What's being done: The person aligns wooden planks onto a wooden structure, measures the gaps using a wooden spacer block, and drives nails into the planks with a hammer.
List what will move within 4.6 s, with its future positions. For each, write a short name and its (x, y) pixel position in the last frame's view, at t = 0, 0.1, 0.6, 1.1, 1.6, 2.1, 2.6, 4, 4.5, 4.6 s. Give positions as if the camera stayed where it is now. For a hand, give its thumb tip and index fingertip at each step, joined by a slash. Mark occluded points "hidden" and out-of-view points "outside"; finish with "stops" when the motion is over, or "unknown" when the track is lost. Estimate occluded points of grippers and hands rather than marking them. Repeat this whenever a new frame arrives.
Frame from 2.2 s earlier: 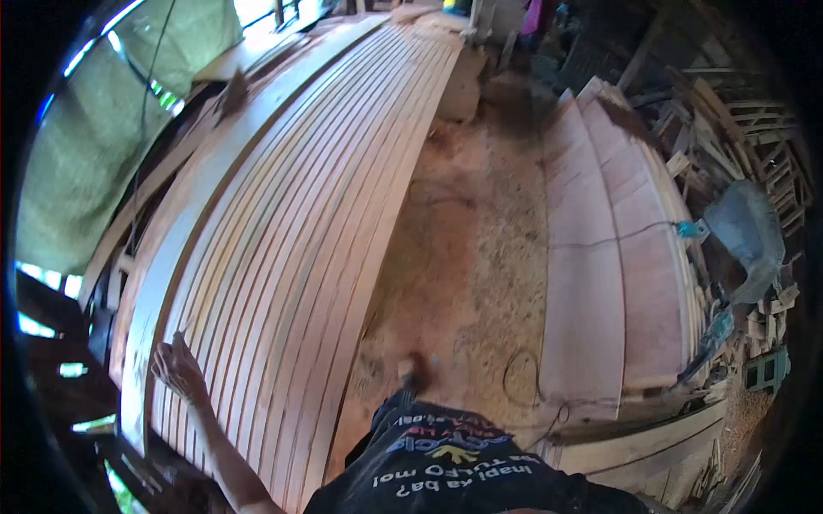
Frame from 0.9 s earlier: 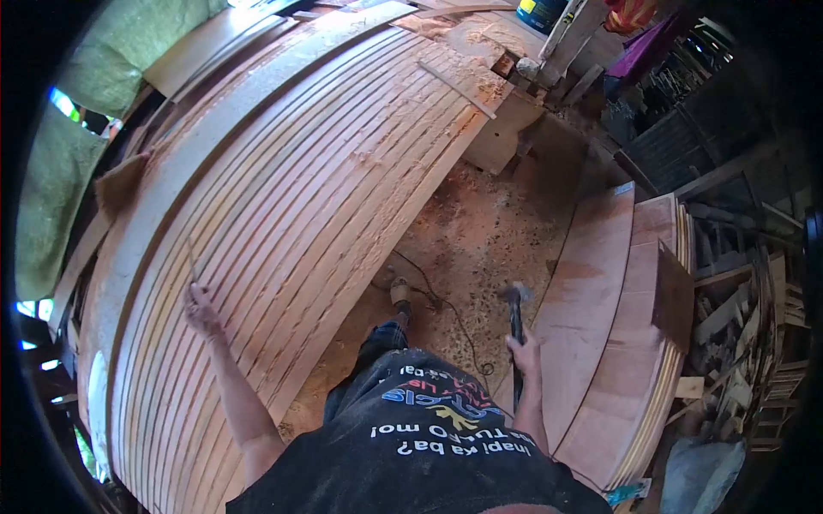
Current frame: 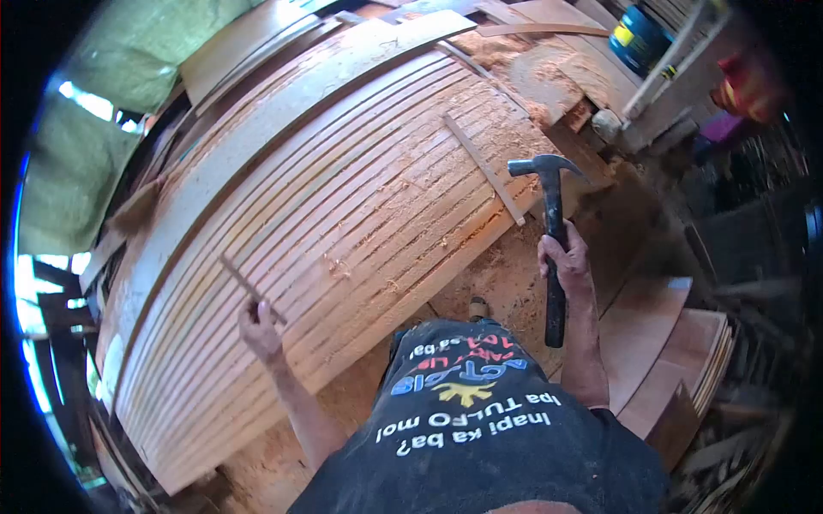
black claw hammer: (553, 238) (561, 224) (495, 158) (482, 165) (482, 147) stops
short wooden spacer stick: (253, 289) (280, 270) (384, 148) (436, 82) (447, 65) stops
left hand: (261, 303)/(257, 299) (289, 282)/(286, 278) (388, 158)/(386, 155) (440, 94)/(439, 93) (439, 98)/(430, 91) (434, 98)/(428, 90) (434, 98)/(428, 92) (352, 80)/(336, 60) stops
right hand: (545, 237)/(546, 222) (557, 221)/(554, 209) (483, 135)/(484, 140) (446, 92)/(442, 88) (446, 62)/(447, 61) stops

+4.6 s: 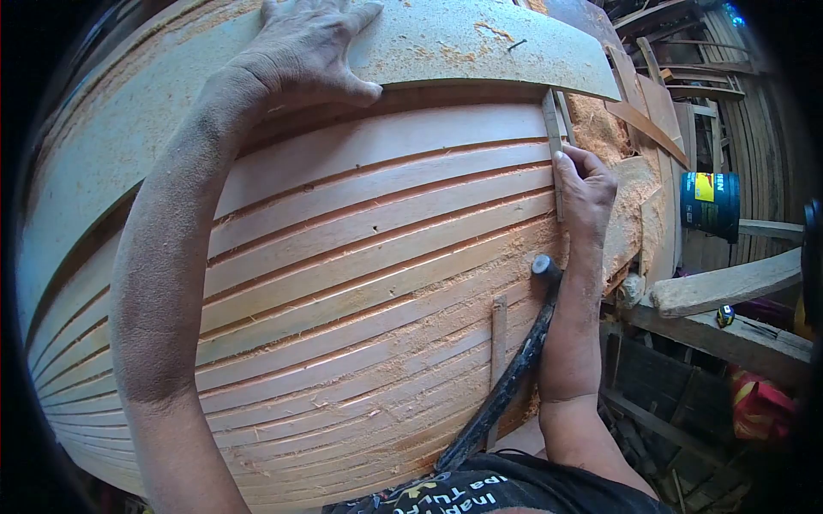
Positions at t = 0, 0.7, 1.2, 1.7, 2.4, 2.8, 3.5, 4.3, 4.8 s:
black claw hammer: (518, 368) (518, 368) (514, 367) (538, 355) (610, 123) (665, 131) (610, 126) (299, 426) (240, 405)
short wooden spacer stick: (556, 153) (556, 142) (448, 102) (344, 107) (335, 120) (330, 130) (332, 121) outside outside
left hand: (372, 98)/(368, 5) (362, 90)/(367, 4) (472, 136)/(450, 132) (373, 107)/(365, 90) (379, 112)/(370, 76) (381, 114)/(365, 85) (383, 117)/(358, 83) outside outside/(200, 513)
right hand: (560, 153)/(560, 148) (560, 151)/(560, 147) (552, 370)/(581, 334) (561, 349)/(569, 304) (610, 144)/(651, 101) (662, 156)/(711, 124) (605, 150)/(639, 96) (285, 495)/(246, 442) (218, 449)/(209, 408)

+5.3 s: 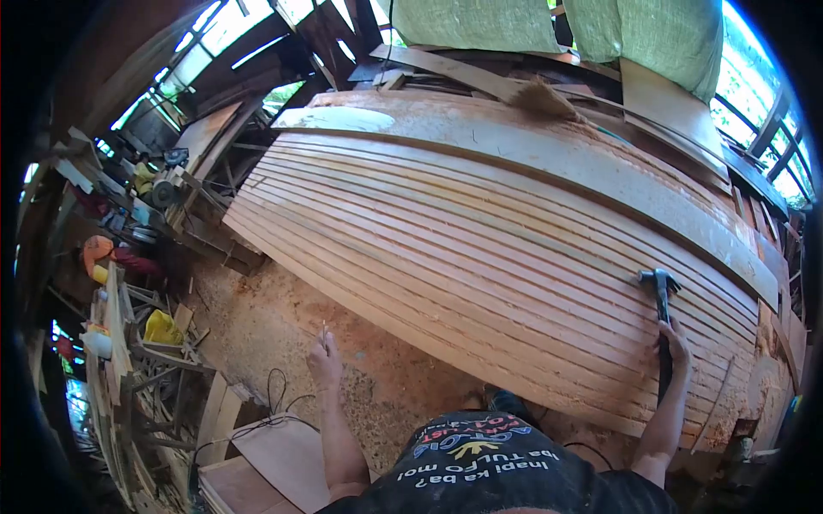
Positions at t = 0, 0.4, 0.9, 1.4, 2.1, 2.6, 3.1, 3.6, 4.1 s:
black claw hammer: (665, 328) (605, 266) (470, 135) (453, 115) (464, 122) (453, 169) (371, 221) (368, 227) (359, 211)
short wooden spacer stick: (324, 341) (389, 216) (430, 156) (431, 158) (431, 158) (406, 168) (326, 314) (287, 400) (236, 322)
left hand: (328, 335)/(328, 338) (391, 212)/(394, 198) (441, 149)/(441, 135) (443, 150)/(442, 136) (441, 147)/(442, 134) (413, 160)/(418, 150) (305, 427)/(305, 430) (288, 405)/(293, 408) (236, 326)/(238, 325)
right hand: (662, 322)/(660, 319) (601, 273)/(607, 254) (493, 157)/(500, 132) (479, 131)/(484, 107) (482, 141)/(487, 116) (468, 171)/(477, 156) (383, 217)/(396, 201) (391, 210)/(406, 195) (384, 191)/(389, 176)

